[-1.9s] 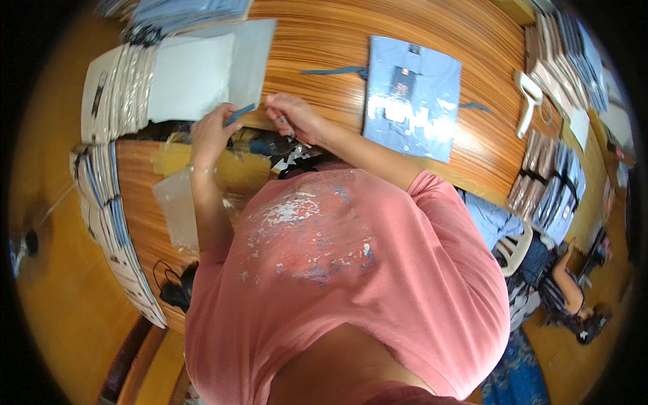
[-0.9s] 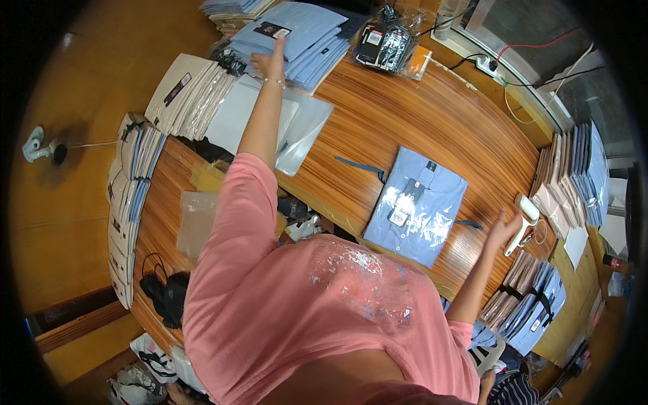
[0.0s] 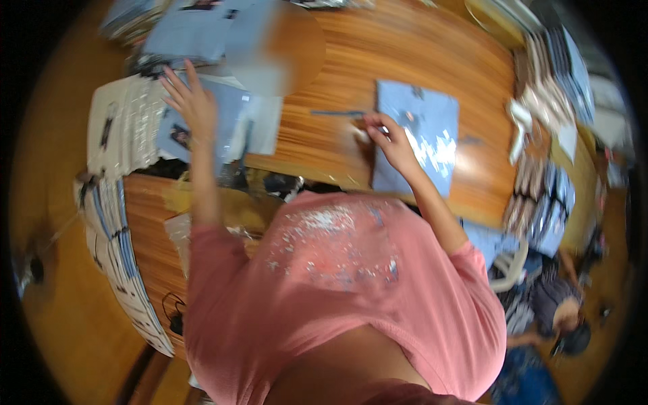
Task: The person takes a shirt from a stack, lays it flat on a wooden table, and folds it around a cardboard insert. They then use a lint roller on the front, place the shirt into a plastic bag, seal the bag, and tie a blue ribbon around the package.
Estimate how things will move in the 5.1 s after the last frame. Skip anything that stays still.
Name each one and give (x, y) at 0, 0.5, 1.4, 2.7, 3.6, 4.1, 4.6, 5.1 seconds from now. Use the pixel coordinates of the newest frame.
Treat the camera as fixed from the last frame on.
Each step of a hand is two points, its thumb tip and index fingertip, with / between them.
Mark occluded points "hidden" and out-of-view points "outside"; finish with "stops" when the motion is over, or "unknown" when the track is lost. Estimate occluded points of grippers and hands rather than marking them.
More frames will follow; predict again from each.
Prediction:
bagged light blue shirt: (194, 27) (230, 41) (417, 144) (421, 145) hidden hidden hidden hidden
bagged light blue shirt: hidden hidden (221, 34) (219, 33) (419, 144) (417, 141) (417, 141) hidden
bagged light blue shirt: hidden hidden hidden hidden (237, 29) (215, 28) (263, 71) (422, 140)
left hand: (205, 87)/(188, 63) (362, 30)/(352, 16) (384, 122)/(371, 103) (229, 54)/(211, 51) (379, 144)/(371, 114) (215, 48)/(198, 58) (219, 90)/(218, 73) (390, 138)/(377, 108)
right hand: (368, 130)/(364, 120) (334, 70)/(350, 42) (443, 129)/(449, 119) (346, 137)/(336, 131) (449, 146)/(452, 141) (465, 151)/(469, 139) (459, 113)/(447, 102) (456, 156)/(460, 146)

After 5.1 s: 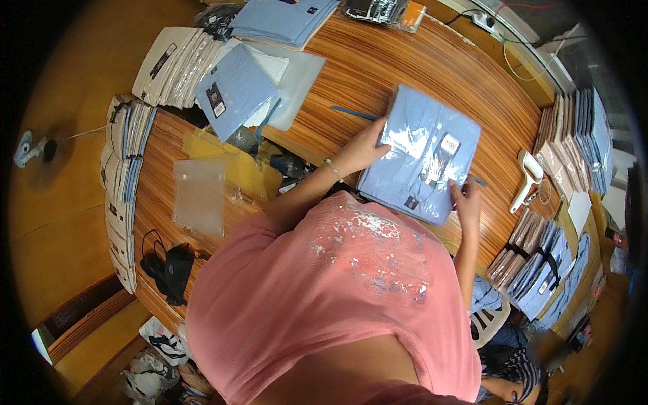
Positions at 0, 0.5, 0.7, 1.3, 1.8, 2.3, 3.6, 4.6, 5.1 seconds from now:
bagged light blue shirt: (283, 18) (283, 18) (295, 21) (376, 105) (426, 155) (428, 156) (420, 153) stops
left hand: (391, 145)/(388, 116) (283, 46)/(284, 29) (305, 45)/(304, 40) (326, 60)/(310, 38) (393, 132)/(376, 106) (395, 122)/(377, 88) (425, 138)/(434, 119) (433, 104)/(432, 96) (434, 102)/(430, 96)
right hand: (453, 182)/(460, 176) (461, 187)/(471, 176) (388, 156)/(389, 140) (419, 92)/(413, 88) (460, 162)/(479, 153) (473, 163)/(499, 148) (430, 136)/(439, 118) (436, 106)/(439, 99) (438, 105)/(439, 99)

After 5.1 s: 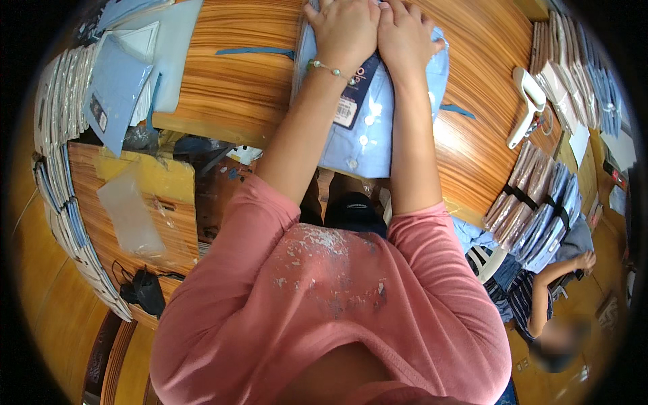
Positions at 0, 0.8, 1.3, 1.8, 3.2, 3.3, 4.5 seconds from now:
bagged light blue shirt: (373, 83) (363, 81) (372, 97) (368, 94) (377, 90) (378, 91) (368, 86)
blue ribbon: (258, 51) (258, 51) (258, 51) (258, 51) (258, 51) (258, 51) (256, 71)
left hand: (378, 0)/outside (372, 12)/outside (373, 16)/outside (308, 23)/(299, 22) (306, 150)/(302, 127) (306, 149)/(303, 126) (199, 72)/(176, 89)
right hand: (385, 4)/outside (398, 24)/(397, 2) (430, 21)/(429, 19) (451, 68)/(462, 64) (399, 162)/(441, 136) (398, 163)/(441, 137) (489, 138)/(491, 146)

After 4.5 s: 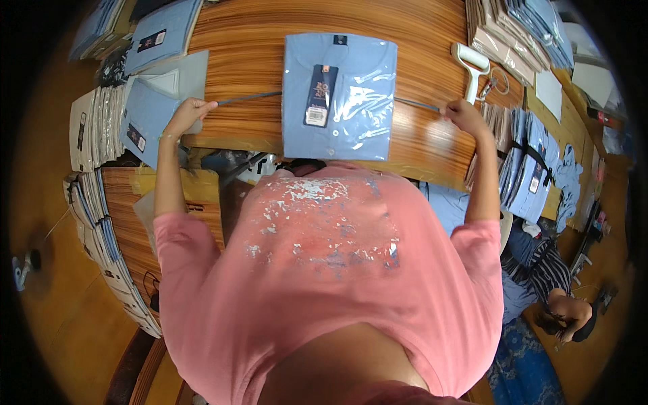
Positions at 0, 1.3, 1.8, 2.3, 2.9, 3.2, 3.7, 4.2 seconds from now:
blue ribbon: (253, 97) (332, 100) (339, 94) (340, 88) (336, 89) (331, 89) (331, 91) (362, 96)
left hand: (216, 104)/(200, 117) (353, 96)/(351, 80) (362, 92)/(356, 82) (364, 87)/(357, 79) (364, 87)/(357, 83) (354, 86)/(349, 83) (355, 86)/(350, 87) (380, 101)/(367, 102)
right hand: (444, 112)/(450, 118) (357, 79)/(355, 68) (383, 81)/(383, 81) (363, 85)/(364, 78) (375, 78)/(373, 84) (369, 66)/(364, 60) (377, 80)/(375, 85) (391, 96)/(389, 106)

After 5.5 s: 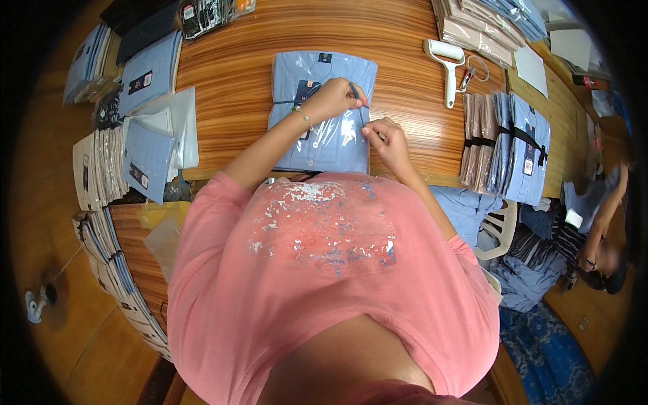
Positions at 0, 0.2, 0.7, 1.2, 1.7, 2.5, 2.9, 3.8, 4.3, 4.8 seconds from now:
bagged light blue shirt: (322, 111) (322, 111) (322, 111) (322, 111) (329, 111) (334, 117) (342, 104) (324, 220) (304, 145) (284, 123)
blue ribbon: (357, 101) (356, 102) (350, 108) (349, 101) (352, 107) (324, 132) (331, 119) (323, 217) (304, 143) hidden
left hand: (360, 99)/(364, 101) (356, 106)/(357, 108) (361, 100)/(364, 99) (349, 108)/(345, 92) (348, 115)/(350, 97) (279, 130)/(277, 99) (289, 113)/(273, 87) (306, 222)/(306, 223) (285, 151)/(283, 149) (317, 214)/(308, 209)
right hand: (363, 131)/(365, 132) (370, 108)/(366, 105) (362, 102)/(355, 96) (363, 102)/(363, 94) (377, 118)/(377, 111) (365, 125)/(375, 100) (370, 112)/(379, 90) (333, 209)/(339, 205) (327, 129)/(323, 130) (362, 179)/(363, 180)

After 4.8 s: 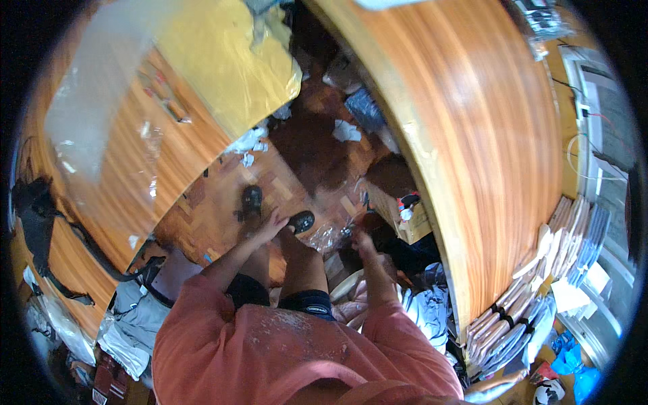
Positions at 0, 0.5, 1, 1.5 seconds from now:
left hand: (285, 220)/(278, 204) (254, 177)/(283, 144) outside unknown
right hand: (353, 230)/(351, 231) (351, 279)/(351, 268) (434, 229)/(430, 199) unknown

